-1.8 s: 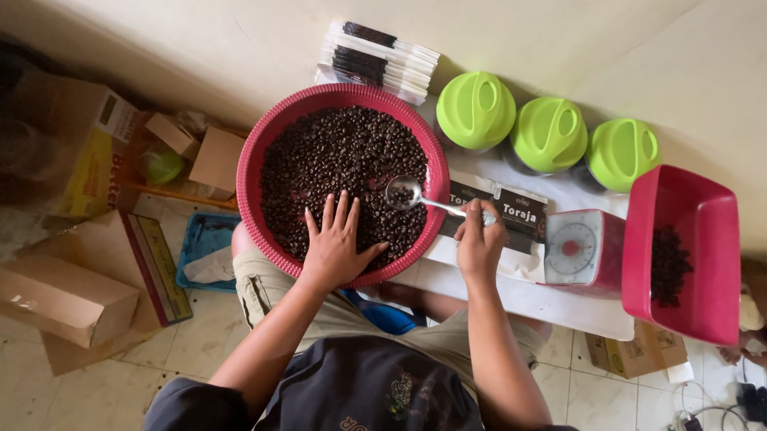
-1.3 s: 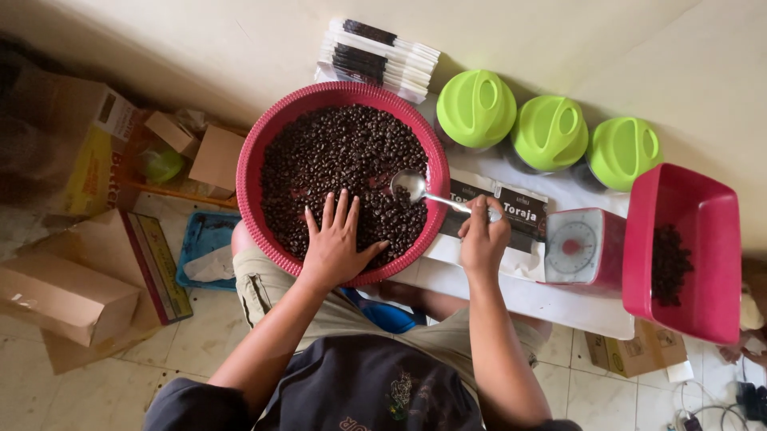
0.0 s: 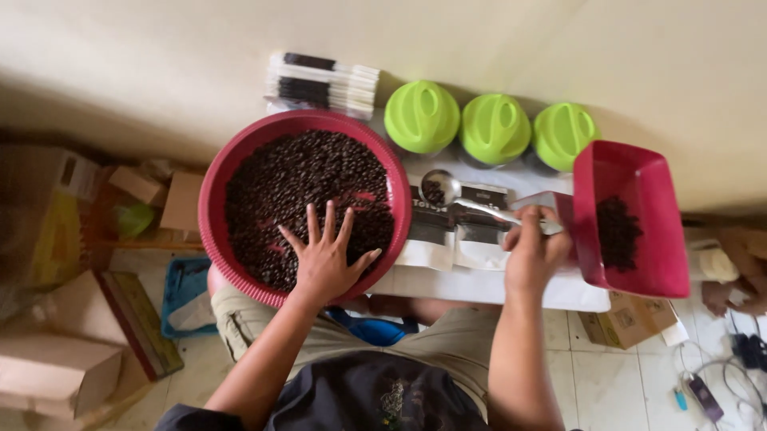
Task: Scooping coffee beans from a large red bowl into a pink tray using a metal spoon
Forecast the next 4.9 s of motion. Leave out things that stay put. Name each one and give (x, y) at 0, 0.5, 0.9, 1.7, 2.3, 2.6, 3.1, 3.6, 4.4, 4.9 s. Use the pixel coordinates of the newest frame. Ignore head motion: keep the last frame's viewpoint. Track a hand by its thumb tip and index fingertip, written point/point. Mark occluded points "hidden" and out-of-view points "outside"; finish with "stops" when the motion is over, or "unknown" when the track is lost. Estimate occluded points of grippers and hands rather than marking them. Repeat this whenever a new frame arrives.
metal spoon: (477, 207) (679, 240) (704, 217) (379, 176) (366, 231) (397, 216) stops
left hand: (378, 254)/(351, 208) (402, 255)/(378, 205) (386, 249)/(360, 203) (355, 261)/(301, 217) (356, 261)/(300, 212) (355, 261)/(305, 215) stops
right hand: (530, 207)/(516, 214) (749, 277)/(720, 274) (740, 262)/(720, 252) (392, 187)/(387, 187) (386, 213)/(378, 226) (425, 201)/(416, 213) (430, 205)/(420, 218) stops

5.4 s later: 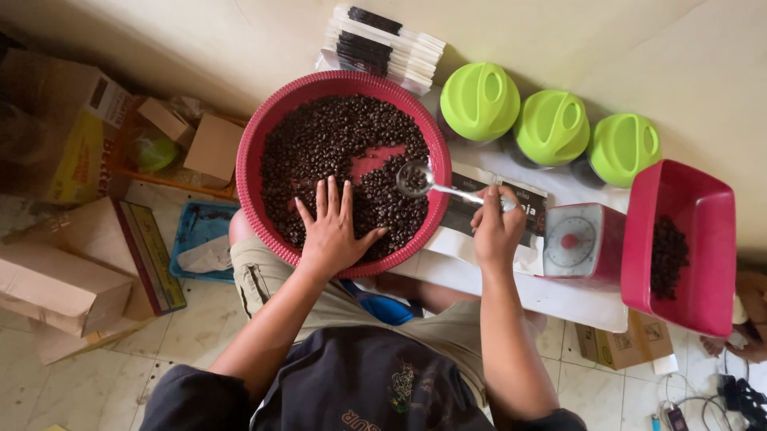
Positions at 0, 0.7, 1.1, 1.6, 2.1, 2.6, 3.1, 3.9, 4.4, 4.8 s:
metal spoon: (452, 192) (451, 194) (446, 195) (447, 196) (449, 196) (448, 198) (446, 200) (442, 202) (451, 205) (505, 213)
left hand: (386, 233)/(347, 183) (402, 234)/(383, 182) (425, 238)/(416, 194) (415, 230)/(402, 191) (405, 224)/(396, 191) (405, 226)/(397, 198) (404, 224)/(397, 196) (405, 236)/(407, 199) (414, 242)/(415, 189) (449, 237)/(448, 182)
right hand: (493, 188)/(475, 199) (492, 189)/(475, 201) (487, 192)/(470, 203) (489, 193)/(471, 204) (490, 192)/(472, 204) (490, 193)/(473, 204) (486, 194)/(469, 206) (484, 196)/(466, 207) (492, 197)/(474, 209) (551, 213)/(531, 221)

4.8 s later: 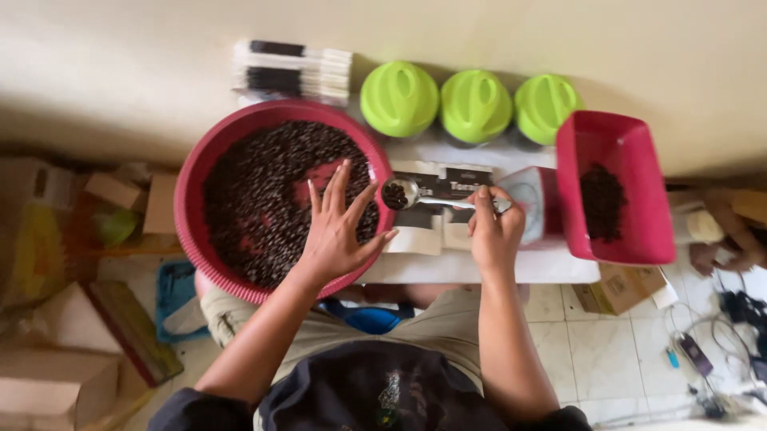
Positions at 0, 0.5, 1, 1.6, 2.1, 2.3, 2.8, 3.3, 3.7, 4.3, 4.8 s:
metal spoon: (441, 201) (631, 200) (679, 170) (388, 187) (357, 230) (370, 215) (377, 203) (377, 208) (385, 206) (381, 201) (381, 198)
left hand: (394, 237)/(378, 186) (394, 232)/(387, 198) (364, 228)/(355, 199) (349, 261)/(300, 213) stops
right hand: (482, 190)/(468, 202) (693, 215)/(691, 216) (715, 208)/(697, 201) (401, 197)/(396, 198) (374, 215)/(370, 231) (396, 198)/(390, 214) (408, 185)/(398, 202) (410, 193)/(399, 208) (422, 193)/(410, 207) (413, 188)/(402, 205) (413, 187)/(403, 203)

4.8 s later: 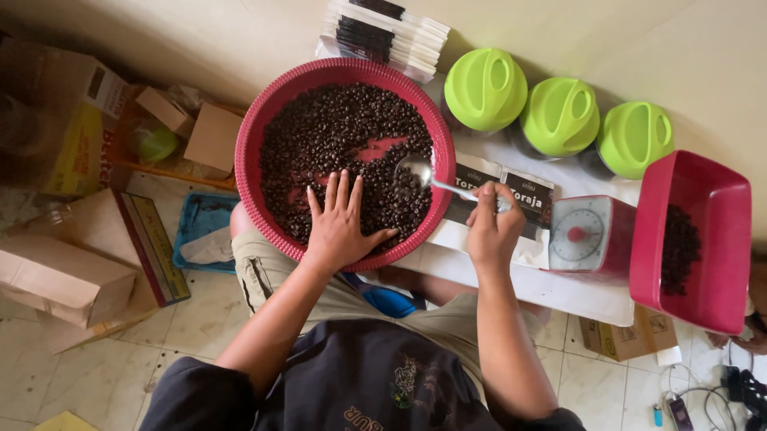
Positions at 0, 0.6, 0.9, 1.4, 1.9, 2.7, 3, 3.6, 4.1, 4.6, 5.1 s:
metal spoon: (449, 188) (450, 186) (456, 185) (450, 194) (451, 199) (461, 200) (460, 200) (460, 201) (465, 202) (521, 208) (754, 273)
left hand: (395, 237)/(359, 178) (395, 237)/(361, 178) (395, 233)/(360, 177) (421, 240)/(403, 176) (422, 249)/(415, 181) (416, 234)/(404, 168) (415, 239)/(412, 177) (423, 243)/(418, 181) (425, 239)/(422, 172) (423, 232)/(419, 176) (437, 229)/(442, 181)
right hand: (488, 185)/(470, 199) (489, 183)/(473, 194) (494, 185)/(477, 197) (489, 187)/(470, 200) (489, 189)/(469, 203) (498, 192)/(480, 205) (498, 191)/(479, 206) (498, 194)/(480, 206) (504, 195)/(484, 209) (561, 204)/(540, 213) outside

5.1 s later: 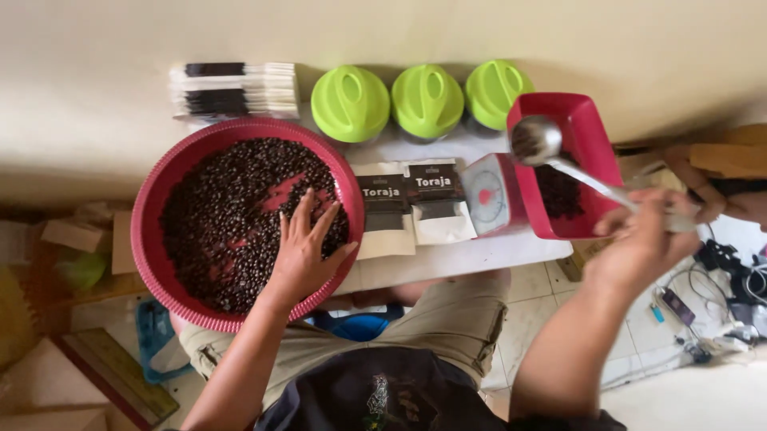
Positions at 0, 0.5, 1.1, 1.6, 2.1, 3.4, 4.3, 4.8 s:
metal spoon: (593, 183) (632, 151) (393, 216) (336, 198) (311, 223) stops
left hand: (354, 248)/(338, 202) (346, 245)/(331, 202) (348, 258)/(324, 220) (304, 260)/(278, 231) (331, 260)/(313, 229) (379, 228)/(360, 184) (255, 134)/(241, 115) (243, 112)/(242, 116)
right hand: (647, 198)/(646, 204) (665, 169)/(653, 167) (417, 222)/(408, 223) (377, 188)/(367, 190) (410, 224)/(406, 221) (408, 224)/(409, 202) (369, 211)/(373, 190) (318, 238)/(318, 230)

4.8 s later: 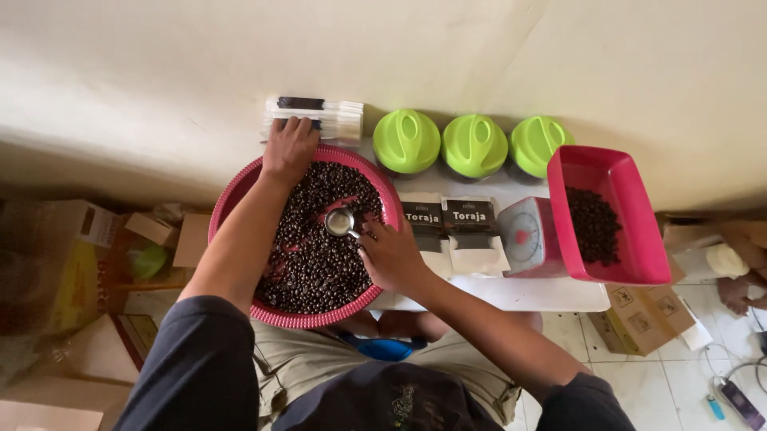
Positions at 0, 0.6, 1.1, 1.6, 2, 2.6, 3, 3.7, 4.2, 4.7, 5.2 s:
black and white Toraja pouch: hidden (392, 203) (428, 235) (407, 223) (403, 216) (401, 213) (422, 213) (425, 212) (408, 207) (359, 229) (362, 234)
left hand: (313, 138)/(311, 141) (375, 199)/(371, 197) (384, 216)/(381, 205) (383, 223)/(388, 222) (387, 237)/(393, 230) (402, 231)/(406, 232) (407, 242)/(404, 239) (402, 255)/(396, 260) (413, 253)/(406, 264) (355, 227)/(393, 223) (353, 229)/(383, 221)
right hand: (359, 249)/(360, 242) (399, 208)/(422, 177) (466, 219)/(472, 214) (427, 239)/(434, 224) (385, 245)/(396, 224) (406, 237)/(405, 232) (412, 238)/(415, 248) (433, 238)/(437, 250) (413, 242)/(410, 229) (406, 273)/(391, 261) (410, 242)/(418, 237)

